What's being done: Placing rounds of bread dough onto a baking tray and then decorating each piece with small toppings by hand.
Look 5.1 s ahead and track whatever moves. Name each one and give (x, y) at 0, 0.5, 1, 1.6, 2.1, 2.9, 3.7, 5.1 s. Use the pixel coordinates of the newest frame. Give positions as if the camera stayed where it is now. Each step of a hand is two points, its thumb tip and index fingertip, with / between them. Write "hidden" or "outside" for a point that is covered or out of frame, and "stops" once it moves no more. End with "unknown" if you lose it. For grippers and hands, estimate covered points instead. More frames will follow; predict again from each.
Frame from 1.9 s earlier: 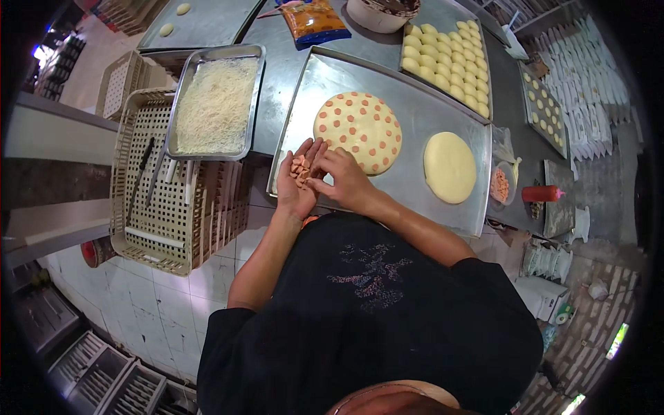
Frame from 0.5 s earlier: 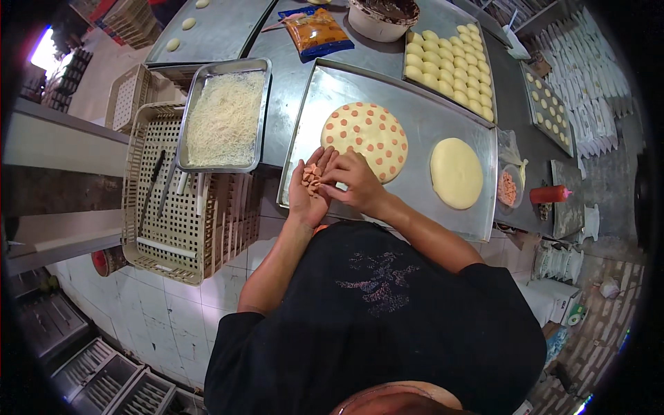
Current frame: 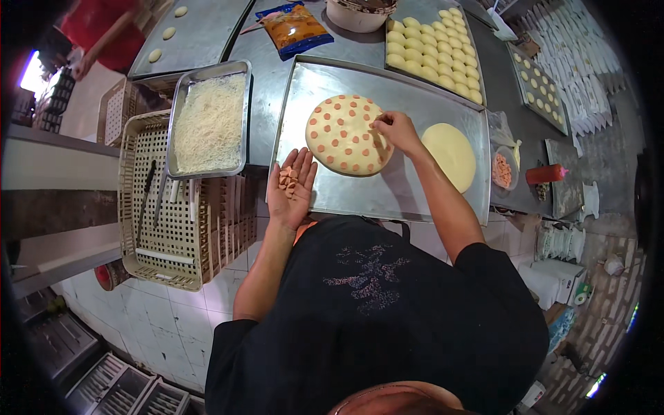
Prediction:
first handful of sausage slices: (288, 181) (288, 183) (299, 182) (293, 185) (325, 189) (401, 203) (416, 220) (410, 221)
left hand: (277, 164)/(296, 151) (275, 163)/(296, 150) (288, 164)/(309, 151) (279, 168)/(300, 154) (317, 164)/(338, 153) (394, 189)/(405, 175) (401, 209)/(415, 196) (397, 207)/(413, 195)
right hand: (375, 124)/(377, 123) (348, 145)/(347, 137) (317, 177)/(311, 169) (358, 121)/(362, 120) (333, 185)/(329, 173) (444, 171)/(444, 167) (423, 212)/(419, 204) (426, 213)/(421, 208)

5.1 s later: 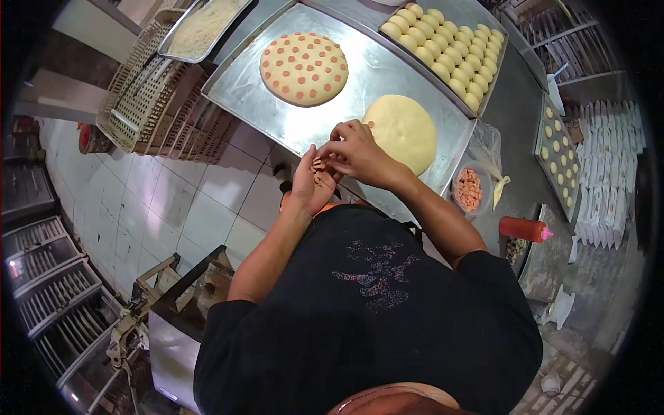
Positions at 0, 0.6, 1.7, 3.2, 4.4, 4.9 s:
first handful of sausage slices: (319, 170) (321, 166) (326, 171) (335, 181) (328, 184) (327, 184)
left hand: (311, 148)/(333, 143) (314, 144)/(339, 139) (323, 148)/(347, 145) (328, 155)/(355, 157) (322, 155)/(347, 157) (322, 157)/(346, 157)
right hand: (332, 161)/(328, 154) (365, 112)/(366, 113) (381, 148)/(383, 145) (356, 162)/(357, 155) (339, 182)/(336, 173) (341, 182)/(343, 175)

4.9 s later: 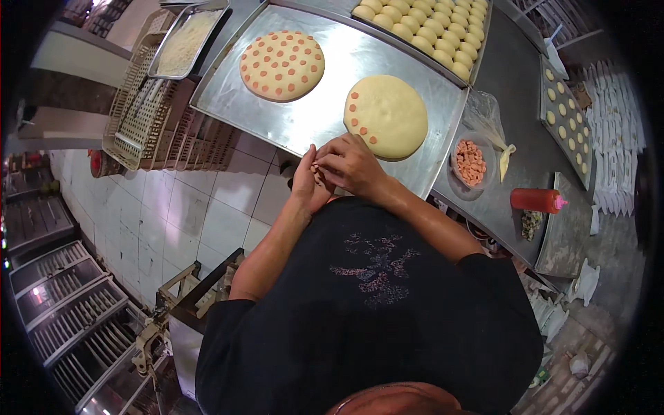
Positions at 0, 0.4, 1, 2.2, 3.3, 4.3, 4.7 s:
first handful of sausage slices: (317, 173) (318, 167) (327, 163) (325, 158) (330, 165) stops
left hand: (309, 147)/(333, 144) (310, 143)/(335, 137) (317, 136)/(346, 133) (314, 131)/(346, 127) (322, 138)/(353, 136) (324, 137)/(358, 141) (317, 137)/(350, 137)
right hand: (327, 169)/(328, 161) (390, 149)/(394, 147) (338, 165)/(337, 153) (387, 152)/(391, 147) (399, 140)/(400, 138) (352, 163)/(353, 153) (422, 125)/(424, 129)

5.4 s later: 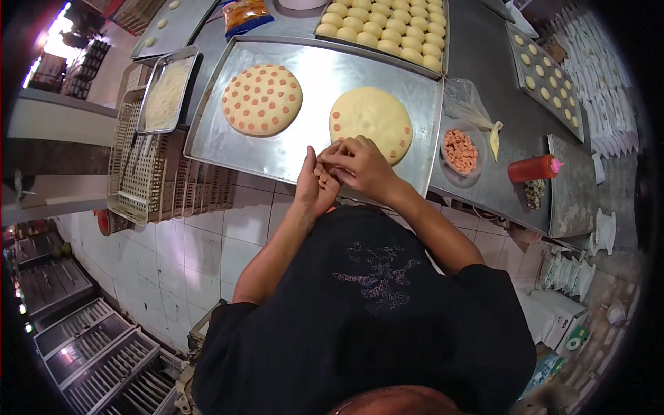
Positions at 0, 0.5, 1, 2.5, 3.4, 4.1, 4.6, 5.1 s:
first handful of sausage slices: (322, 177) (293, 160) (272, 151) (273, 154) (268, 157) (257, 159) hidden hidden
left hand: (306, 146)/(339, 141) (285, 133)/(312, 130) (266, 127)/(291, 123) (256, 123)/(291, 122) (248, 121)/(294, 121) (239, 121)/(286, 120) (241, 119)/(286, 116) (275, 108)/(323, 109)
right hand: (336, 171)/(330, 160) (307, 149)/(307, 144) (352, 104)/(358, 104) (267, 146)/(267, 138) (349, 91)/(355, 87) (371, 90)/(373, 92) (373, 90)/(381, 92) (299, 147)/(301, 137)

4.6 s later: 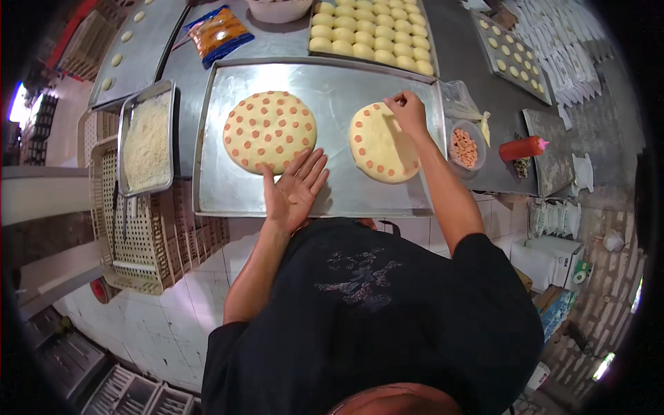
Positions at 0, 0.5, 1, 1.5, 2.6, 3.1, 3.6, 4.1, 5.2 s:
second handful of sausage slices: hidden hidden hidden hidden hidden (465, 144) (449, 146) (394, 154) (376, 195)
left hand: (262, 160)/(312, 149) (299, 142)/(349, 135) (288, 184)/(316, 164) (335, 188)/(349, 171) (420, 158)/(425, 153) (424, 142)/(432, 140) (437, 123)/(451, 118) (381, 139)/(394, 127) (360, 181)/(372, 170)
right hand: (383, 105)/(389, 104) (339, 181)/(339, 170) (400, 109)/(403, 112) (456, 144)/(453, 134) (457, 153)/(451, 137) (466, 142)/(463, 134) (456, 151)/(451, 135) (424, 156)/(420, 143) (410, 144)/(406, 143)

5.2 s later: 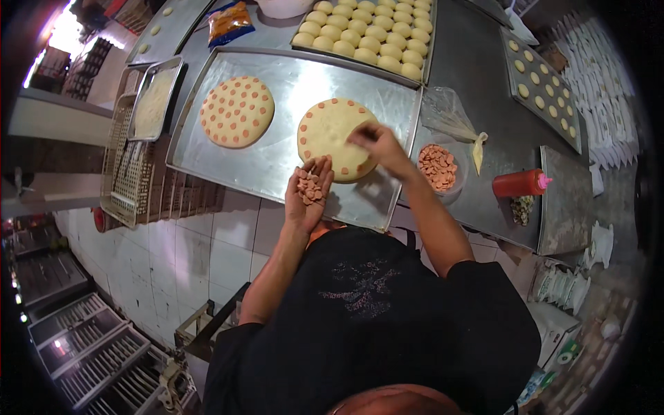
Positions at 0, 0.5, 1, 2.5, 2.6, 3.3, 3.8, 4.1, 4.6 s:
second handful of sausage slices: (309, 188) (281, 207) (287, 204) (286, 208) (286, 208) (295, 185) (276, 169) (256, 163) (264, 163)
left hand: (295, 170)/(310, 162) (264, 195)/(275, 182) (270, 190)/(282, 178) (268, 192)/(281, 181) (268, 192)/(281, 181) (281, 165)/(298, 158) (268, 148)/(284, 145) (251, 142)/(267, 140) (259, 139)/(276, 138)
right hand: (352, 142)/(351, 140) (373, 113)/(373, 115) (335, 159)/(332, 150) (362, 114)/(365, 110) (362, 113)/(366, 110) (306, 162)/(302, 152) (288, 143)/(293, 136) (335, 114)/(339, 115) (260, 144)/(265, 135)

